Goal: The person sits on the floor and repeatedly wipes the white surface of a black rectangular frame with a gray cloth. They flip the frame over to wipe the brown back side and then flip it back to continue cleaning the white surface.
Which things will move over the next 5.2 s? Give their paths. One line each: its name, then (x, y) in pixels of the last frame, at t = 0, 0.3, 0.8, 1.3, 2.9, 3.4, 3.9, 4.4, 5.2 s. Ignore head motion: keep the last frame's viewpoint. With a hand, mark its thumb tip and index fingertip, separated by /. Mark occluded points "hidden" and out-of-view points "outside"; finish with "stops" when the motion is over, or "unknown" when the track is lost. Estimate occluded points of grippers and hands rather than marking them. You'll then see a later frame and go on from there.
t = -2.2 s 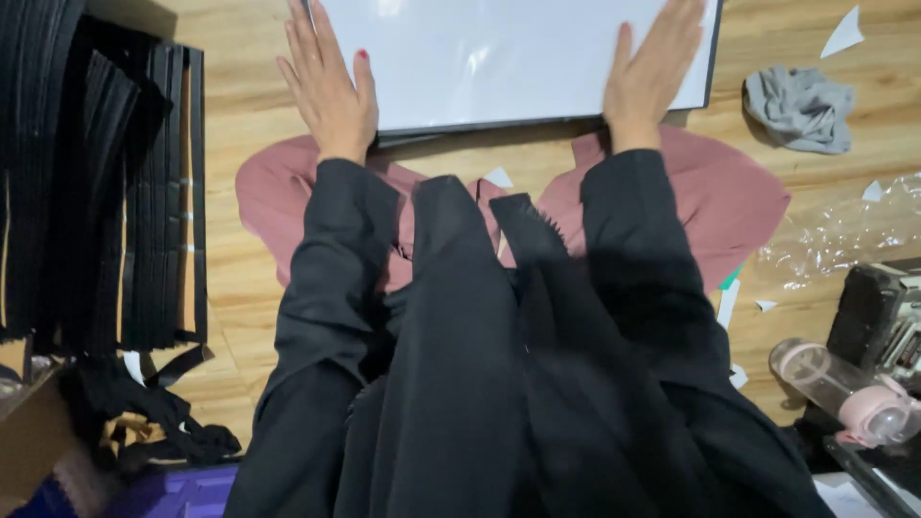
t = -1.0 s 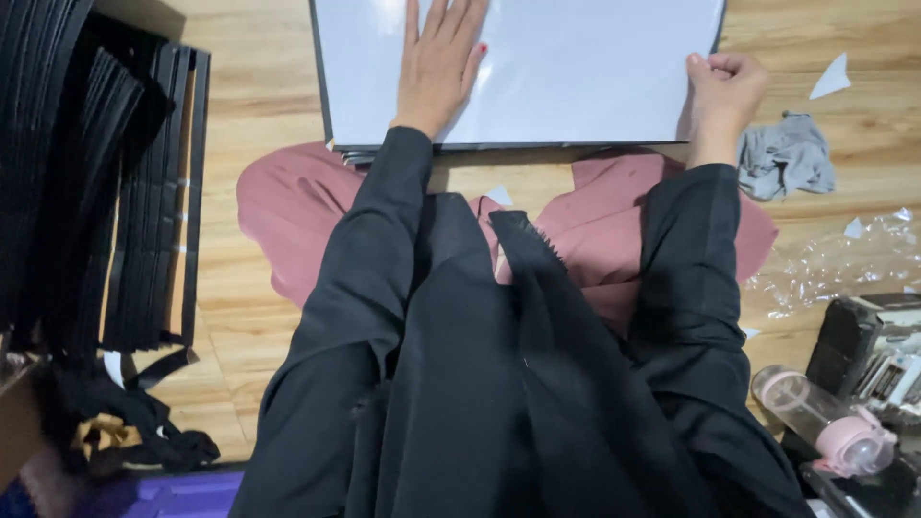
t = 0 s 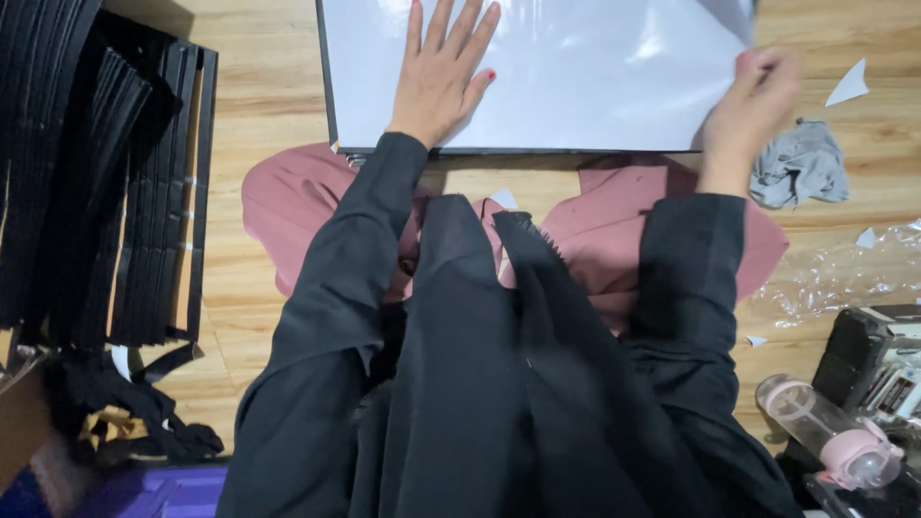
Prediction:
gray cloth: (799, 165) (799, 165) (799, 165) (799, 165) (799, 165) (799, 165) (799, 165) (799, 165) (499, 2)
glossy white sheet: (532, 63) (545, 65) (541, 59) (539, 59) (530, 35) stops
left hand: (500, 62)/(498, 5) (509, 80)/(495, 2) (515, 89)/(497, 3) (519, 99)/(503, 3) (492, 16)/outside (517, 26)/outside (430, 3)/outside (417, 13)/outside (421, 18)/outside
right hand: (761, 59)/(754, 65) (799, 21)/(799, 48) (777, 35)/(771, 44) (763, 52)/(763, 69) (492, 72)/(519, 2) (666, 3)/outside (562, 15)/outside (816, 53)/(879, 52) (473, 80)/(470, 22)

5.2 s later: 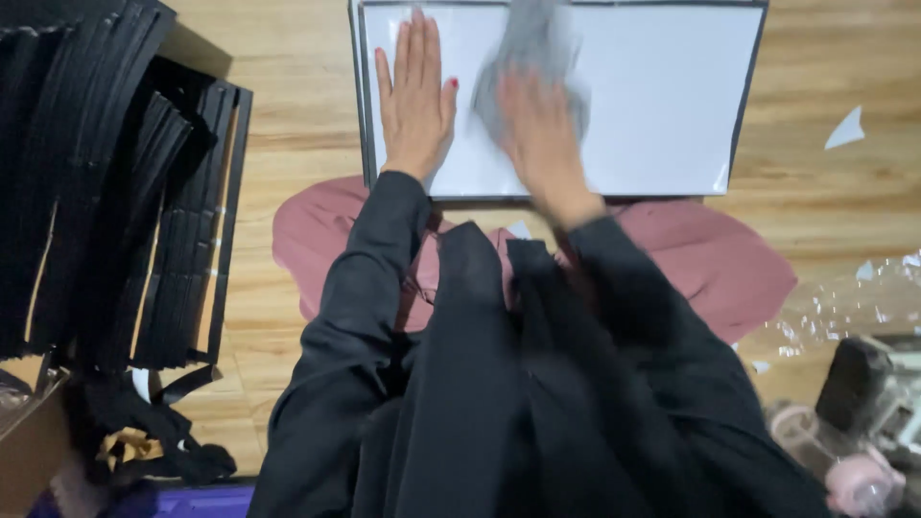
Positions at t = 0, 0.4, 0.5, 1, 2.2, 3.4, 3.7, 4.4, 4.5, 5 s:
gray cloth: (532, 72) (493, 67) (481, 65) (525, 60) (548, 39) (488, 122) (494, 50) (526, 52) outside (602, 18)
glossy white sheet: (558, 99) (558, 99) (558, 99) (558, 99) (543, 70) (539, 75) (546, 71) (543, 67) (546, 61) (550, 77)
black-edged board: (558, 101) (558, 101) (558, 101) (558, 101) (543, 73) (539, 78) (546, 74) (543, 70) (546, 64) (550, 80)
left hand: (451, 74)/(434, 19) (448, 90)/(415, 16) (448, 92)/(414, 15) (436, 61)/(417, 12) (410, 61)/outside (355, 60)/(323, 24) (355, 58)/(327, 23) (357, 62)/(323, 23) (358, 60)/(323, 21) (358, 60)/(330, 16)

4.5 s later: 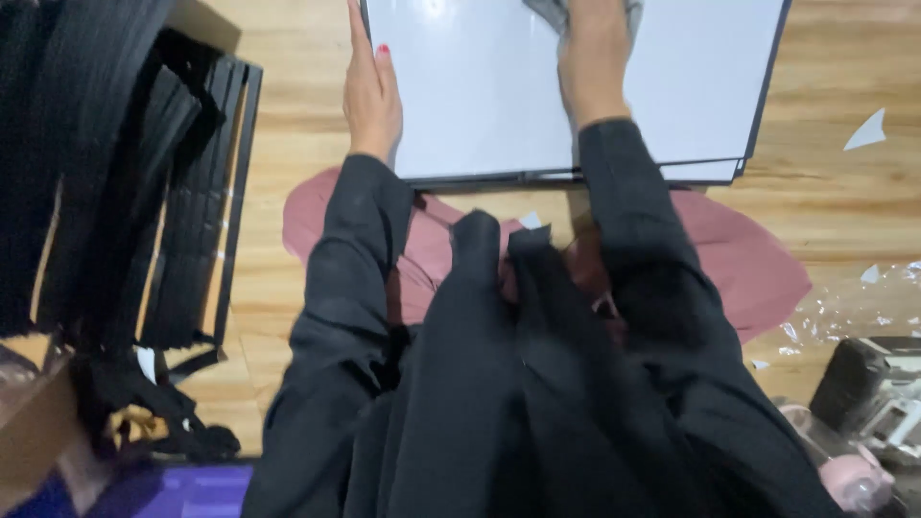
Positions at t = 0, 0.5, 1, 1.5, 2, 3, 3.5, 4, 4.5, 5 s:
gray cloth: (578, 14) (626, 36) (597, 26) (530, 81) (395, 41) (754, 118) (814, 189) (817, 197) (830, 206) (837, 192)
glossy white sheet: (568, 69) (570, 85) (567, 84) (569, 86) (573, 77) (566, 95) stops
black-edged board: (568, 72) (570, 88) (567, 86) (569, 88) (573, 80) (566, 98) stops
black-edged brown board: hidden hidden hidden hidden hidden hidden hidden outside (519, 115) (562, 111)
left hand: (379, 59)/(345, 18) (378, 59)/(353, 14) (375, 60)/(349, 16) (379, 61)/(351, 19) (317, 69)/(364, 33) (382, 60)/(354, 19) unknown
right hand: (578, 41)/outside (628, 56)/(624, 0) (568, 28)/outside (508, 113)/(509, 69) (368, 50)/outside (743, 116)/(772, 109) (904, 143)/(834, 144) (851, 222)/(859, 228) (853, 218)/(910, 214) (849, 155)/outside

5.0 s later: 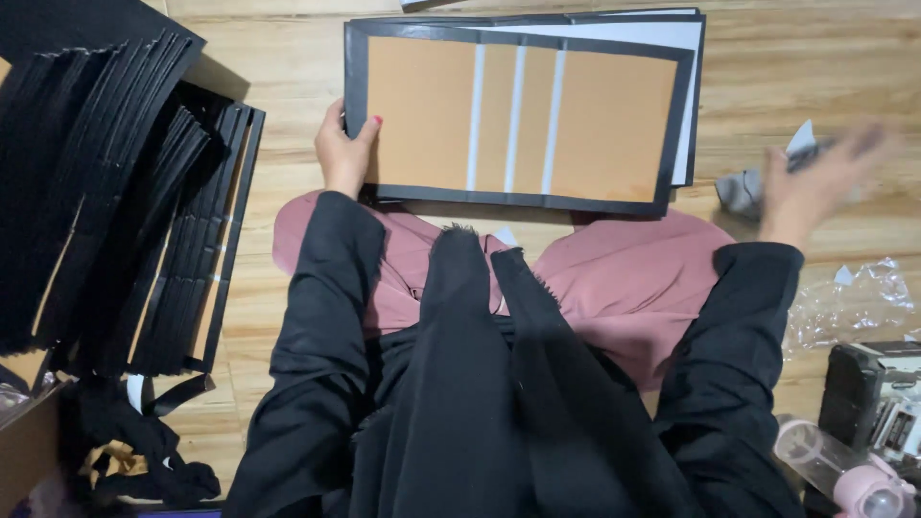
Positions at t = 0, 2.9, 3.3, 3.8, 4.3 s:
glossy white sheet: hidden (549, 94) (538, 109) (534, 114) (532, 104)
left hand: (375, 118)/(352, 99) (485, 60)/outside (391, 93)/(364, 69) (372, 96)/(362, 80) (344, 107)/(337, 112)
right hand: (775, 145)/(874, 120) (673, 71)/(703, 91) (666, 100)/(687, 109) (690, 99)/(695, 113) (710, 71)/(718, 86)

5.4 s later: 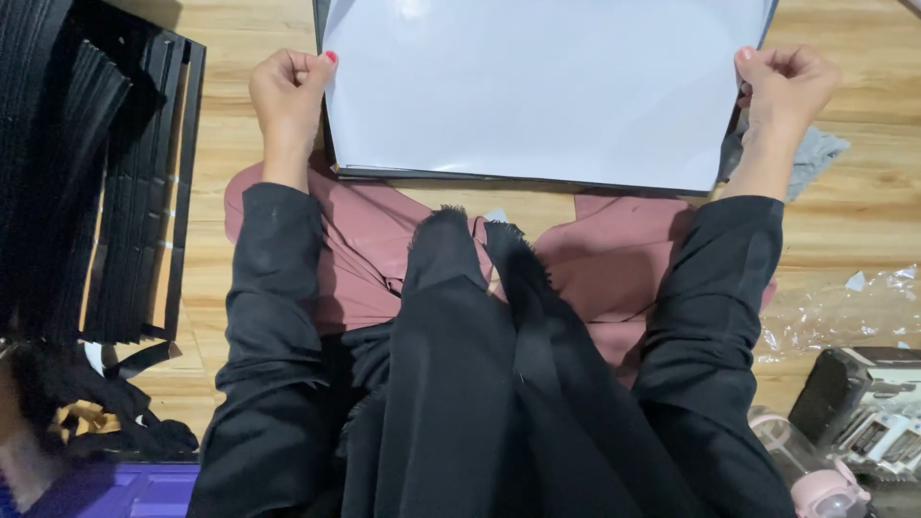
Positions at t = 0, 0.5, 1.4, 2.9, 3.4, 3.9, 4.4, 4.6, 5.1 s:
left hand: (329, 55)/(319, 79) (330, 56)/(322, 83) (334, 60)/(322, 81) (345, 49)/(315, 26) outside outside/(317, 1) outside/(316, 2) outside outside

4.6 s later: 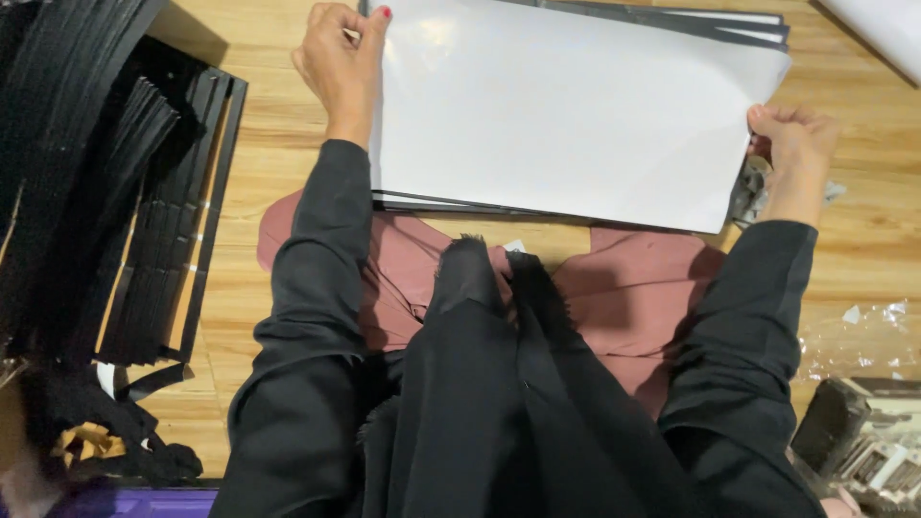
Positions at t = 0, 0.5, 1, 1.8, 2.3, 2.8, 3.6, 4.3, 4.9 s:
gray cloth: (754, 190) (754, 190) (754, 190) (754, 190) (754, 190) (754, 190) (754, 190) (754, 190) (652, 168)
left hand: (381, 12)/(363, 42) (377, 10)/(347, 38) (360, 9)/(345, 17) (424, 34)/outside (510, 106)/(487, 56) (415, 110)/(373, 73) (608, 125)/(610, 47) (358, 82)/(320, 41) (439, 73)/(418, 27)
right hand: (749, 109)/(761, 117) (747, 111)/(752, 113) (808, 96)/(822, 86) (735, 68)/(803, 40) (585, 100)/(638, 76) (715, 149)/(773, 141) (553, 73)/(573, 34) (830, 147)/(869, 168) (699, 163)/(702, 132)

